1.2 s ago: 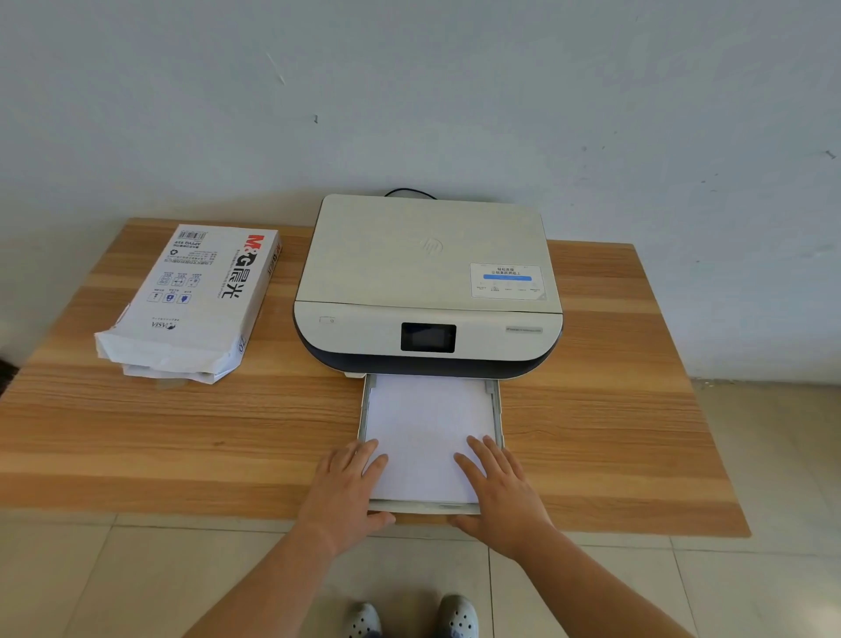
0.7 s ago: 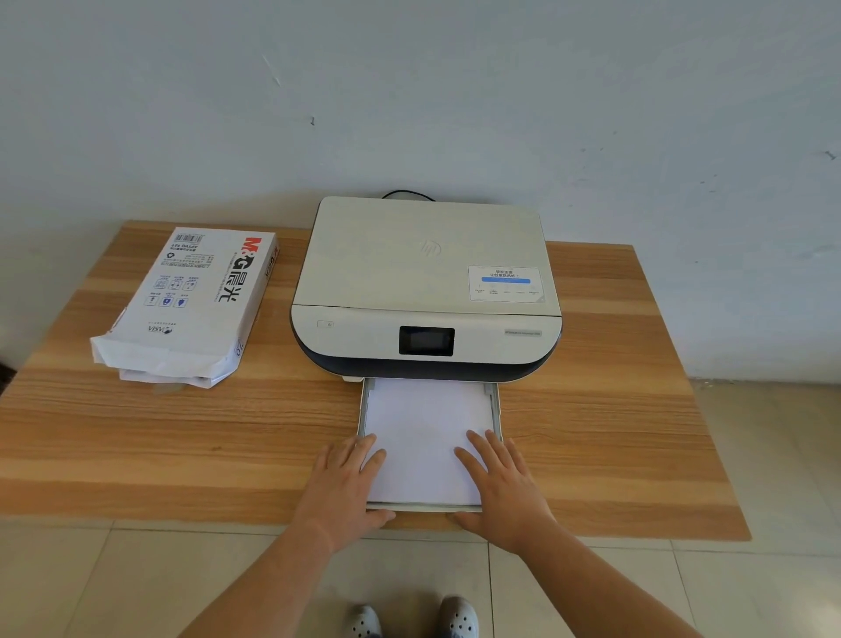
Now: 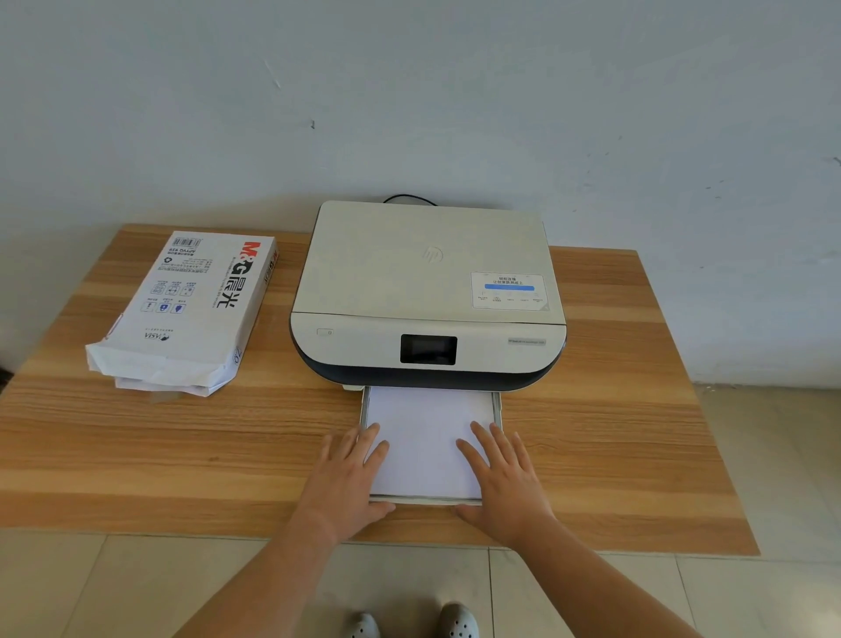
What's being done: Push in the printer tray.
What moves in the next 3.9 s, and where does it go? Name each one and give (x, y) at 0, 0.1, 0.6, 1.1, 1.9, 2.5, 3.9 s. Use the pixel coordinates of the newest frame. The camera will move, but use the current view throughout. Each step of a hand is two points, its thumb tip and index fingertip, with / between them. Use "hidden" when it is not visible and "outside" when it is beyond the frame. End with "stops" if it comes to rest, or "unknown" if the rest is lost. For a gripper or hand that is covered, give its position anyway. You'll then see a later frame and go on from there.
printer tray loaded with white paper: (430, 445) (430, 442) (428, 428) (428, 414) (428, 399) (429, 395) (429, 389)
left hand: (398, 497)/(387, 432) (396, 493)/(389, 427) (401, 462)/(395, 394) (399, 438)/(395, 368) (396, 412)/(388, 336) (392, 405)/(387, 338) (397, 390)/(388, 336)
right hand: (452, 514)/(464, 450) (453, 513)/(464, 445) (454, 481)/(466, 410) (457, 449)/(460, 381) (458, 420)/(469, 349) (459, 413)/(468, 344) (463, 398)/(467, 346)

